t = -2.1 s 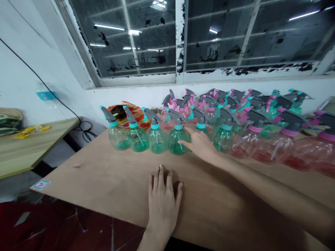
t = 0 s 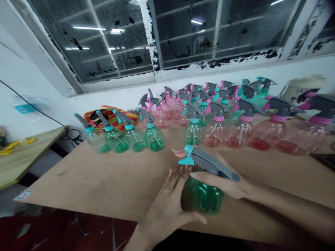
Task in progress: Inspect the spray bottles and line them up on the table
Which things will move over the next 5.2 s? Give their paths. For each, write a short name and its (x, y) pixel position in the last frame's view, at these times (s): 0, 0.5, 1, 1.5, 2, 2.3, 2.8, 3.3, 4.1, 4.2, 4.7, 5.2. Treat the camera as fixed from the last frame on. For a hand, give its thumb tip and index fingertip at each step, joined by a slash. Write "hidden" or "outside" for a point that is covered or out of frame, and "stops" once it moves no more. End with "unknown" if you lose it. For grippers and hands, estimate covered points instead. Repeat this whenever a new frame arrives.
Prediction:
green spray bottle: (206, 185) (191, 171) (189, 168) (188, 166) (188, 169) (188, 169) (188, 168) (189, 169) (189, 169) (189, 168) (190, 170) (188, 168)
left hand: (206, 221)/(191, 167) (181, 194)/(173, 168) (178, 189)/(173, 168) (177, 189)/(173, 169) stops
right hand: (192, 177)/(178, 158) (178, 161)/(175, 163) (177, 157)/(169, 145) (176, 157)/(169, 144) (178, 159)/(174, 159) (177, 159)/(172, 154) (177, 159)/(168, 146) (177, 160)/(175, 157) (178, 160)/(170, 149) (179, 160)/(169, 149) (177, 159)/(177, 160) (178, 161)/(169, 148)

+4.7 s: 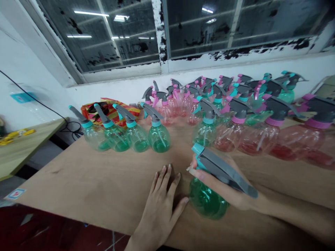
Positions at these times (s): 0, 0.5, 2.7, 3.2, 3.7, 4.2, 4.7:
green spray bottle: (210, 188) (208, 186) hidden (182, 142) (180, 134) (181, 132) (181, 132)
right hand: (192, 171)/(192, 172) (193, 174)/(181, 156) unknown

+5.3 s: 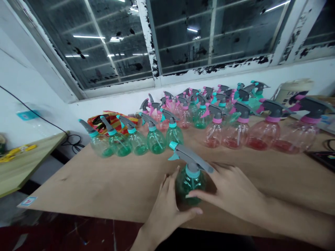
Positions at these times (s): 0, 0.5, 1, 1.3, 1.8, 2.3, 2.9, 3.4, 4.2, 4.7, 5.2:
green spray bottle: (191, 181) (206, 187) (192, 159) (188, 153) (190, 154) (192, 155) (190, 154) (191, 154) (192, 157) stops
left hand: (197, 209)/(179, 169) (219, 223)/(196, 173) (197, 206)/(184, 172) (196, 204)/(183, 172) (194, 201)/(184, 171) stops
right hand: (189, 192)/(200, 173) (194, 178)/(184, 155) (188, 153)/(179, 147) (185, 150)/(186, 153) (186, 153)/(177, 147) (187, 155)/(178, 143) (185, 153)/(185, 156) (185, 155)/(178, 146) (185, 154)/(189, 158) (186, 156)/(180, 144) (185, 153)/(182, 151)

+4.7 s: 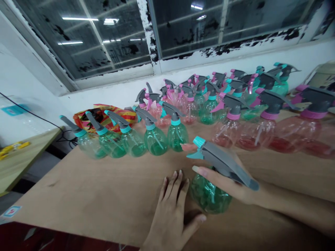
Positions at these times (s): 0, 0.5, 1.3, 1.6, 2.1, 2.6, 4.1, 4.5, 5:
green spray bottle: (212, 184) (212, 184) (212, 180) (212, 180) (215, 185) (212, 184) (202, 131) stops
left hand: (201, 216)/(189, 180) (202, 217)/(189, 180) (201, 216)/(190, 180) (200, 215)/(189, 180) (200, 215)/(189, 180) (199, 214)/(189, 180) (196, 211)/(188, 180) (194, 208)/(189, 179) (194, 207)/(189, 179)
right hand: (196, 171)/(186, 152) (194, 167)/(189, 162) (196, 165)/(190, 152) (195, 164)/(188, 153) (195, 167)/(198, 169) (197, 197)/(194, 161) (194, 129)/(208, 121) (230, 129)/(231, 126) (222, 127)/(233, 119)

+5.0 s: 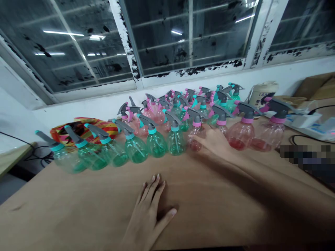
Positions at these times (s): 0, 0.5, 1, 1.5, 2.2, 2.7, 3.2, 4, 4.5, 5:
pink spray bottle: (196, 135) (203, 168) (188, 206) (170, 191) (161, 177) (159, 176) (162, 176) (160, 175) stops
left hand: (169, 208)/(165, 182) (170, 208)/(165, 181) (191, 227)/(175, 185) (183, 224)/(163, 180) (178, 220)/(164, 183) stops
right hand: (191, 134)/(200, 128) (191, 169)/(206, 156) (179, 204)/(173, 170) (176, 176)/(159, 171) (166, 166)/(165, 171) (167, 169)/(156, 159) (173, 171)/(157, 159) (165, 171)/(159, 160) (167, 171)/(158, 151) (164, 168)/(166, 174)

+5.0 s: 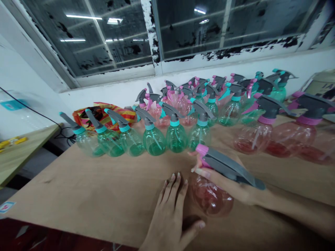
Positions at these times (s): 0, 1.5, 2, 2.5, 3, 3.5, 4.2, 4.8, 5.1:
pink spray bottle: (213, 188) (215, 187) (213, 186) (214, 185) (215, 189) (216, 192) (215, 195) (239, 155) (232, 138)
left hand: (200, 223)/(188, 181) (199, 222)/(188, 182) (200, 222)/(188, 182) (198, 220)/(188, 182) (200, 223)/(188, 182) (200, 223)/(188, 182) (198, 219)/(187, 183) (194, 211)/(186, 181) (190, 209)/(186, 180)
right hand: (198, 168)/(198, 176) (198, 171)/(200, 175) (198, 172)/(188, 150) (198, 171)/(189, 155) (198, 168)/(201, 174) (201, 188)/(190, 164) (216, 198)/(208, 170) (234, 150)/(239, 133) (227, 133)/(237, 129)

